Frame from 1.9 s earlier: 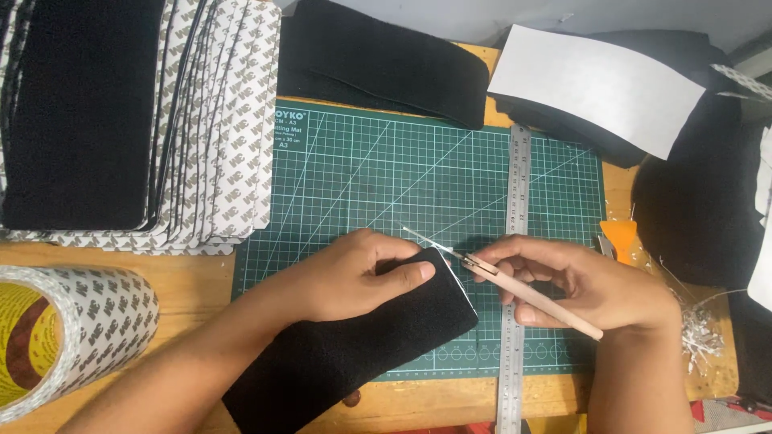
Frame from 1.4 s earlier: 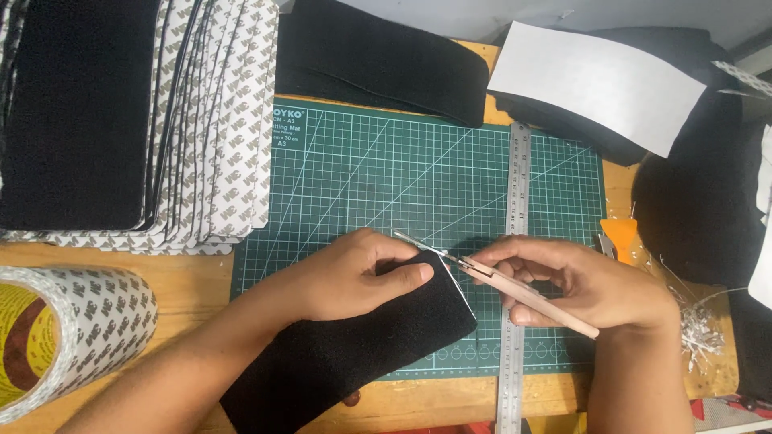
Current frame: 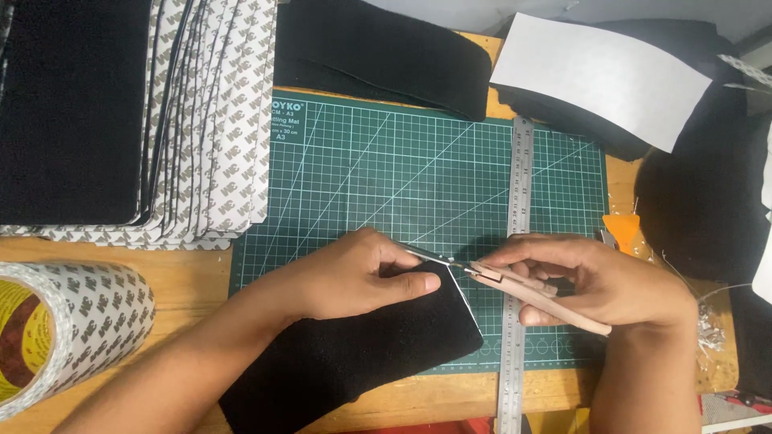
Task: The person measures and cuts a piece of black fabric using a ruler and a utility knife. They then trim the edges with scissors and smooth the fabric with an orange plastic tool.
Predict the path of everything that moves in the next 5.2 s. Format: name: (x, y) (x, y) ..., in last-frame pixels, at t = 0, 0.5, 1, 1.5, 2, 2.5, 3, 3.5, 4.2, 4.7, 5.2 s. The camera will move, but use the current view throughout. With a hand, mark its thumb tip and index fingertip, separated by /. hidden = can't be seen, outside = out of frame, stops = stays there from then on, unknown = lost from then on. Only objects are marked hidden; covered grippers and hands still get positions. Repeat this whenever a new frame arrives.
black rectangular fabric piece: (350, 350) (350, 350) (358, 328) (389, 283) stops
beige-handled scissors: (489, 275) (490, 276) (491, 221) (475, 206) (458, 215) (457, 212) (446, 217) (432, 222) (427, 225) (491, 206) (580, 205)
left hand: (434, 283)/(397, 305) (436, 290)/(429, 290) (426, 249)/(429, 256) (403, 216)/(412, 181) (411, 213)/(413, 219) (412, 204)/(417, 213) (410, 205)/(408, 216) (401, 205)/(395, 220) (388, 211)/(395, 212) (371, 193)/(376, 194) (472, 336)/(446, 345)
right hand: (520, 326)/(478, 270) (524, 330)/(480, 271) (510, 276)/(488, 215) (480, 259)/(485, 187) (471, 244)/(474, 189) (479, 239)/(475, 188) (470, 243)/(465, 194) (455, 237)/(454, 200) (455, 249)/(447, 206) (506, 251)/(518, 182) (573, 250)/(601, 205)

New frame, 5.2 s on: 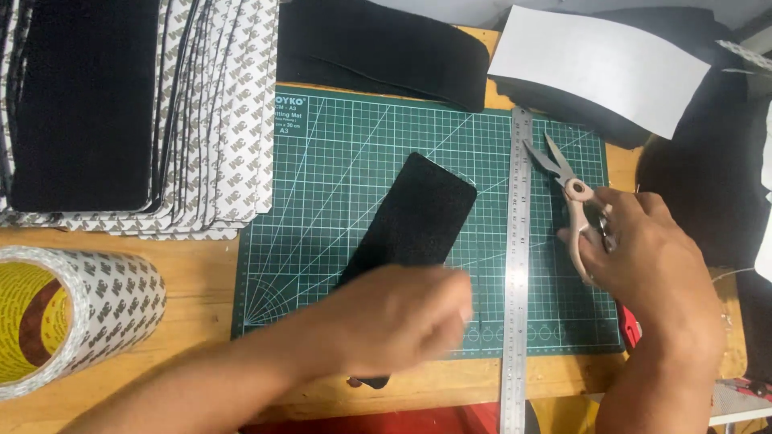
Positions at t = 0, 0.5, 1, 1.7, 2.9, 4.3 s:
black rectangular fabric piece: (401, 253) (401, 253) (401, 253) (401, 253) (375, 286) (403, 278)
steel ruler: (516, 275) (516, 275) (516, 275) (516, 275) (516, 275) (469, 284)
left hand: (469, 315)/(445, 327) outside outside outside (436, 316)/(439, 267) (494, 298)/(492, 272)
right hand: (572, 237)/(600, 192) (572, 255)/(590, 198) (564, 257)/(587, 203) (527, 239)/(526, 201) (533, 271)/(536, 248) outside/(513, 368)

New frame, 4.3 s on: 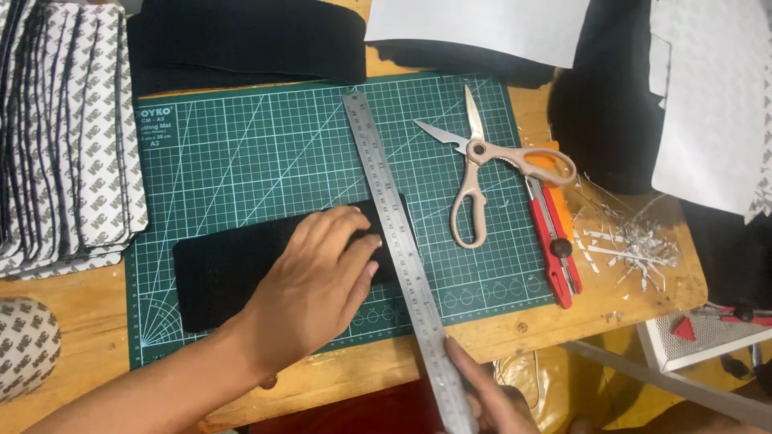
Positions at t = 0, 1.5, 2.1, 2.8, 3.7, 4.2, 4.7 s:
red utility knife: (552, 235) (552, 235) (552, 235) (552, 235) (547, 239) (576, 265) (484, 293)
left hand: (376, 268)/(377, 242) (418, 276)/(408, 221) (416, 275)/(406, 222) stops
right hand: outside/(454, 336) (425, 406)/(444, 335) (444, 403)/(452, 338) (537, 267)/(571, 230) (536, 266)/(569, 231) (569, 299)/(592, 269) (473, 335)/(498, 275)

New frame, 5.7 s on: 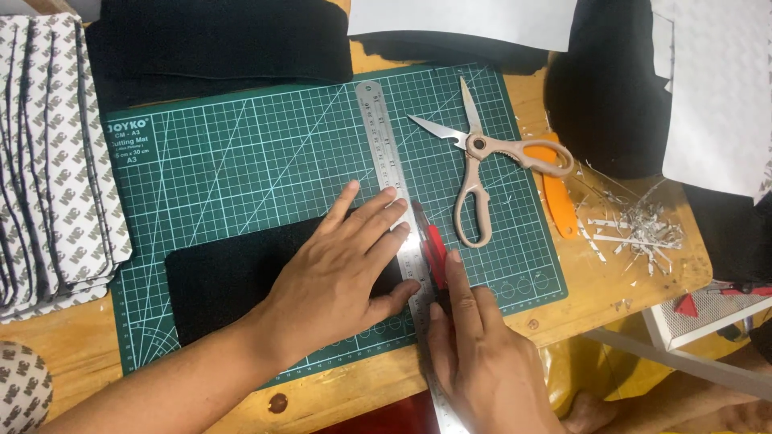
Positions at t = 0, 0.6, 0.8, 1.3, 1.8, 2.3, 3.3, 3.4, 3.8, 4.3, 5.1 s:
red utility knife: (439, 265) (434, 261) (432, 259) (434, 259) (438, 276) (445, 307) (555, 297) (556, 287) (511, 302) (478, 320) (519, 237)
thin white trimmed strip: hidden hidden hidden hidden hidden hidden hidden hidden hidden (408, 254) (424, 284)
left hand: (422, 287)/(407, 230) (419, 286)/(406, 230) (418, 285)/(407, 228) (420, 286)/(408, 228) (423, 285)/(410, 229) (423, 285)/(410, 230) (421, 284)/(405, 232) (420, 283)/(404, 235) (410, 267)/(405, 223) (400, 257)/(398, 257) (416, 296)/(429, 280)
right hand: (432, 315)/(452, 255) (429, 313)/(448, 253) (424, 314)/(441, 250) (424, 319)/(436, 253) (431, 337)/(441, 276) (440, 372)/(452, 309) (547, 334)/(568, 301) (548, 320)/(567, 298) (521, 348)/(529, 318) (495, 362)/(499, 328) (432, 314)/(443, 268)

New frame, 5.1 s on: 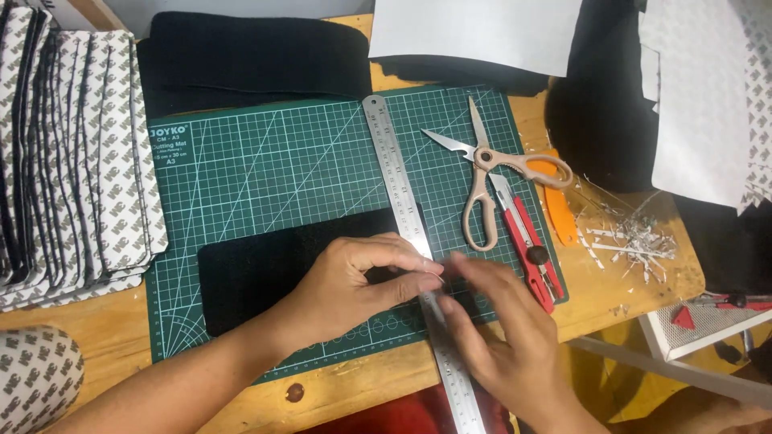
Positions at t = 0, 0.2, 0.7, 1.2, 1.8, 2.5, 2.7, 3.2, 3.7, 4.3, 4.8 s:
black rectangular fabric piece: (306, 272) (306, 272) (306, 272) (306, 272) (306, 272) (306, 272) (306, 272) (306, 272) (316, 268) (330, 259) (332, 284)
steel ruler: (422, 266) (422, 266) (422, 266) (422, 266) (422, 266) (422, 266) (422, 266) (422, 266) (421, 262) (475, 252) (470, 246)
thin white trimmed strip: (439, 277) (437, 275) (429, 273) (430, 260) (438, 262) (642, 228) hidden hidden hidden hidden hidden
left hand: (432, 288)/(443, 274) (428, 282)/(439, 272) (423, 280)/(427, 277) (422, 272)/(434, 257) (424, 276)/(435, 250) (413, 275)/(373, 301) (414, 273)/(388, 292) (393, 247)/(392, 267) (423, 308)/(373, 303) (396, 340)/(373, 306) (355, 287)/(328, 234)
right hand: (445, 306)/(456, 263) (435, 292)/(443, 269) (427, 282)/(425, 258) (438, 276)/(434, 266) (456, 268)/(459, 256) (655, 234)/(659, 225) (643, 236)/(658, 232) (636, 239)/(649, 220) (425, 343)/(418, 308) (485, 308)/(476, 274) (412, 260)/(399, 220)

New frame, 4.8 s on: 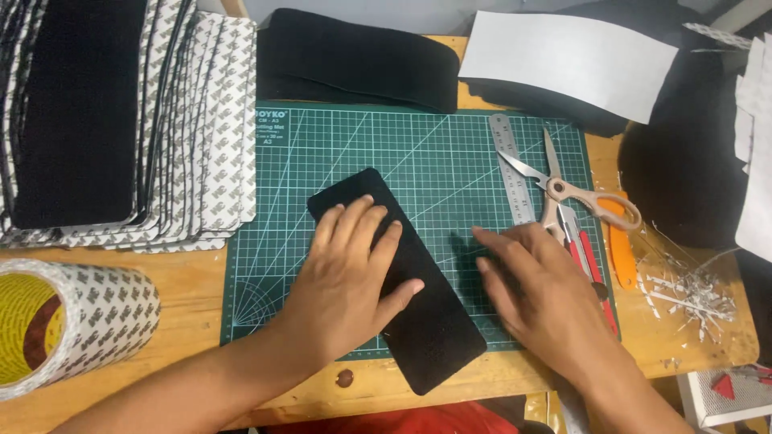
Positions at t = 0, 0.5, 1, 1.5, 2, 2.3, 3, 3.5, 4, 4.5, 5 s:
black rectangular fabric piece: (396, 280) (391, 289) (392, 281) (392, 281) (392, 281) (392, 281) (392, 281) (388, 258) (382, 230) stops
orange plastic scraper: (619, 239) (619, 239) (619, 239) (619, 239) (619, 239) (616, 236) (665, 217) (545, 246) (426, 249) (380, 215) (383, 207)
left hand: (423, 286)/(403, 232) (382, 242)/(388, 211) (383, 224)/(370, 185) (385, 218)/(378, 211) (394, 228)/(387, 209) (393, 229)/(386, 209) (393, 230)/(384, 210) (369, 208)/(377, 184) (367, 208)/(368, 183) (365, 197)/(365, 169) (365, 197)/(365, 168)
right hand: (482, 270)/(476, 231) (449, 219)/(442, 188) (452, 209)/(452, 177) (606, 197)/(595, 175) (623, 264)/(643, 258) (614, 256)/(635, 259) (668, 243)/(680, 210) (566, 270)/(574, 260) (444, 250)/(445, 230) (389, 213)/(391, 168) (391, 219)/(380, 166)

